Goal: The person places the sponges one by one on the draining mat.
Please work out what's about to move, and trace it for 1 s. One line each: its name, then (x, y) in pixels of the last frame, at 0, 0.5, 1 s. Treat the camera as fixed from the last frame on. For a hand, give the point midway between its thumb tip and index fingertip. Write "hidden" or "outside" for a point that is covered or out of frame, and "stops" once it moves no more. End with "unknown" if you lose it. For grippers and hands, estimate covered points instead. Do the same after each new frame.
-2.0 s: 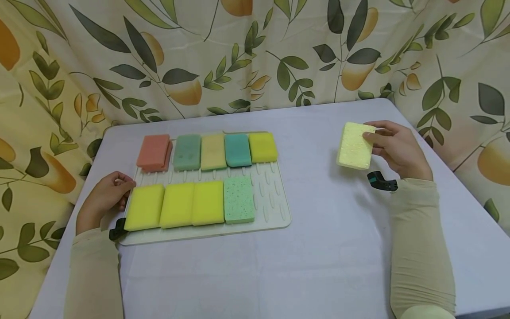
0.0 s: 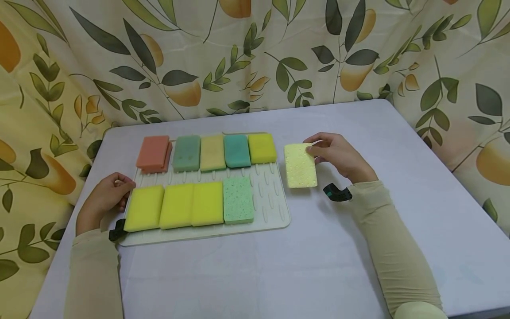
pale yellow sponge: (300, 166) (279, 180) (269, 191)
right hand: (313, 146) (294, 161) (283, 171)

